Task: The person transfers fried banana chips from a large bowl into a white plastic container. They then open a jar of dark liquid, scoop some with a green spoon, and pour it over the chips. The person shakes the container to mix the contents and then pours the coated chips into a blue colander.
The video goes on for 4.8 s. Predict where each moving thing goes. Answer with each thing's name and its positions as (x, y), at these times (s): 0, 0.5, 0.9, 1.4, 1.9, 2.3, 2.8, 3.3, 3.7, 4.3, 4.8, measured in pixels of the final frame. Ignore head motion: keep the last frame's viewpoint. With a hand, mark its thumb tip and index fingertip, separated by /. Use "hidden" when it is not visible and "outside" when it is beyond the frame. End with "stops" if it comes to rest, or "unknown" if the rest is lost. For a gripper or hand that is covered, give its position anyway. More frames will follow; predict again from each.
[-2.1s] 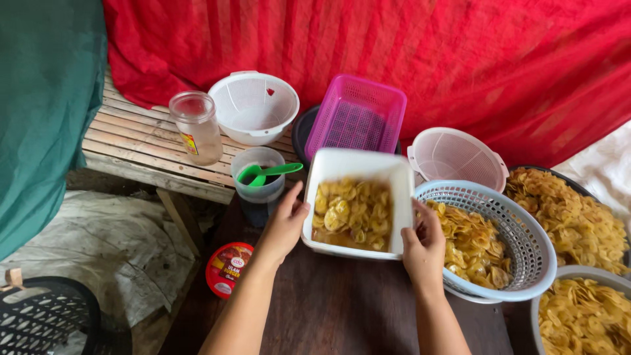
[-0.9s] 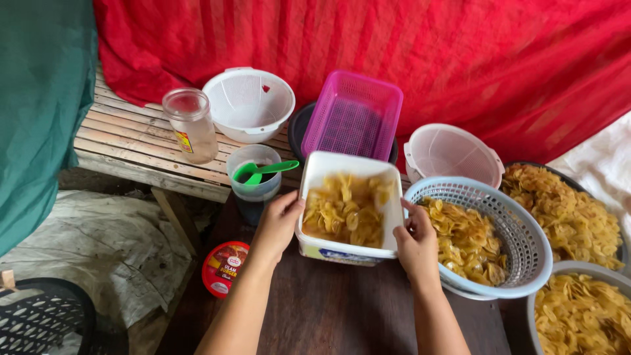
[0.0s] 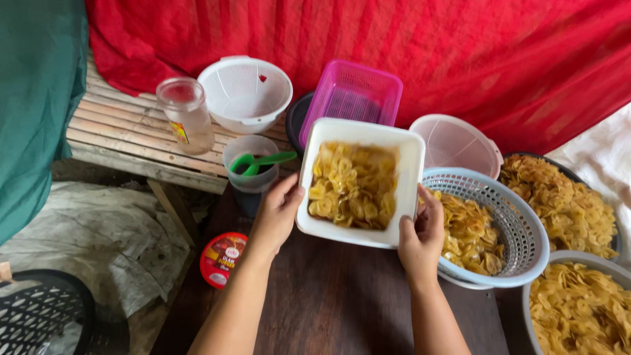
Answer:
white square plastic container of banana chips: (359, 184) (355, 186) (351, 201) (350, 195) (358, 186) (352, 199) (350, 204) (347, 201) (353, 189) (357, 184) (356, 183)
right hand: (404, 221)/(415, 192) (402, 218)/(413, 190) (401, 223)/(407, 192) (399, 223)/(405, 194) (404, 220)/(411, 191) (400, 218)/(408, 190) (401, 220)/(406, 189) (397, 221)/(402, 191) (399, 220)/(409, 191) (398, 223)/(410, 193) (402, 217)/(414, 187)

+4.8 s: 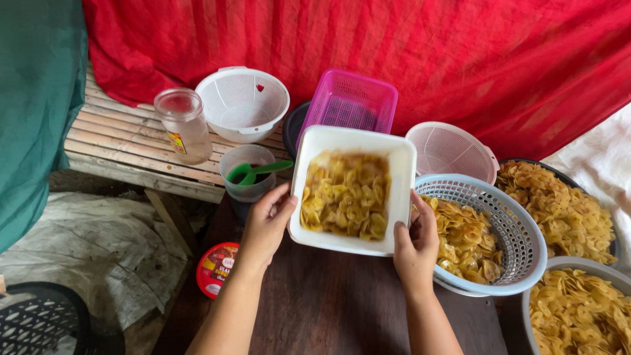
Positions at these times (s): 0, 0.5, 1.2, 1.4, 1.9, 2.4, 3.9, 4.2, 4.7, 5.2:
white square plastic container of banana chips: (351, 191) (351, 198) (343, 211) (350, 195) (354, 196) (352, 199) (341, 213) (347, 212) (348, 207) (353, 199)
right hand: (398, 225)/(408, 195) (398, 226)/(407, 196) (395, 229)/(401, 198) (396, 230)/(402, 199) (402, 228)/(412, 197) (401, 224)/(410, 196) (391, 232)/(396, 202) (397, 229)/(402, 199) stops

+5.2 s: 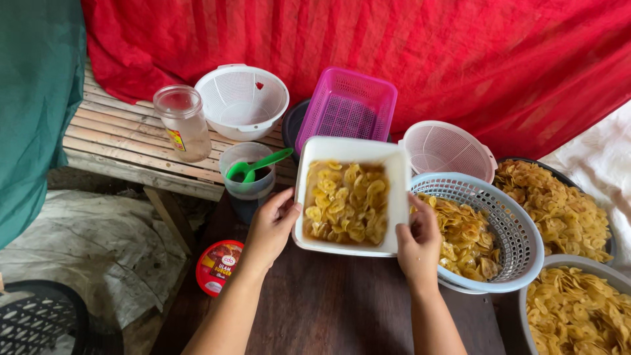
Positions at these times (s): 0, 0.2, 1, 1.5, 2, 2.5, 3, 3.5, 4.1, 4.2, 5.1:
white square plastic container of banana chips: (352, 197) (354, 195) (349, 200) (350, 204) (344, 212) (341, 212) (347, 202) (352, 198) (347, 207) (350, 201) (355, 197)

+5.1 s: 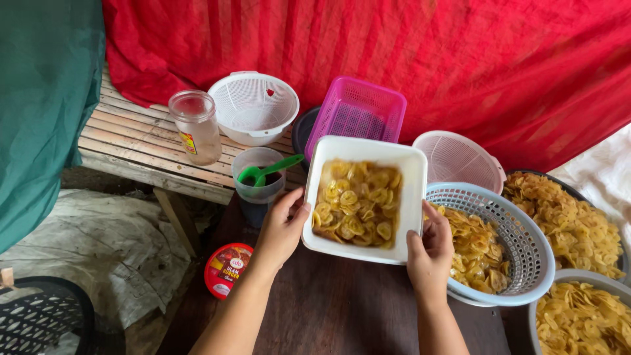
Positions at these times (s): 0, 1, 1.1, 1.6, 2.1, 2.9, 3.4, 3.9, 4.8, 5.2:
white square plastic container of banana chips: (364, 201) (358, 206) (364, 198) (363, 199) (361, 204) (360, 205) (358, 212) (355, 217) (363, 203) (358, 205)

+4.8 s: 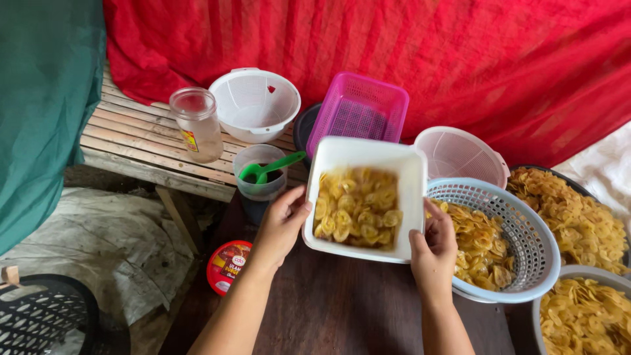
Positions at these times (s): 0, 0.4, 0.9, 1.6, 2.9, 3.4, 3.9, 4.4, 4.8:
white square plastic container of banana chips: (365, 200) (359, 202) (363, 197) (365, 202) (360, 212) (357, 213) (357, 206) (367, 199) (357, 210)

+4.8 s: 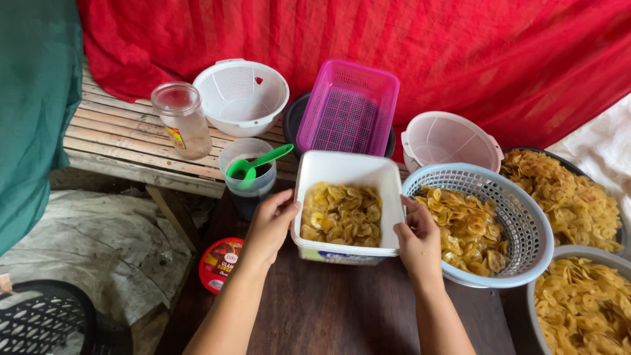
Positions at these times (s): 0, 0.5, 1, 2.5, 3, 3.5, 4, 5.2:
white square plastic container of banana chips: (348, 207) (351, 208) (357, 195) (349, 209) (349, 212) (353, 199) (356, 196) (349, 210)

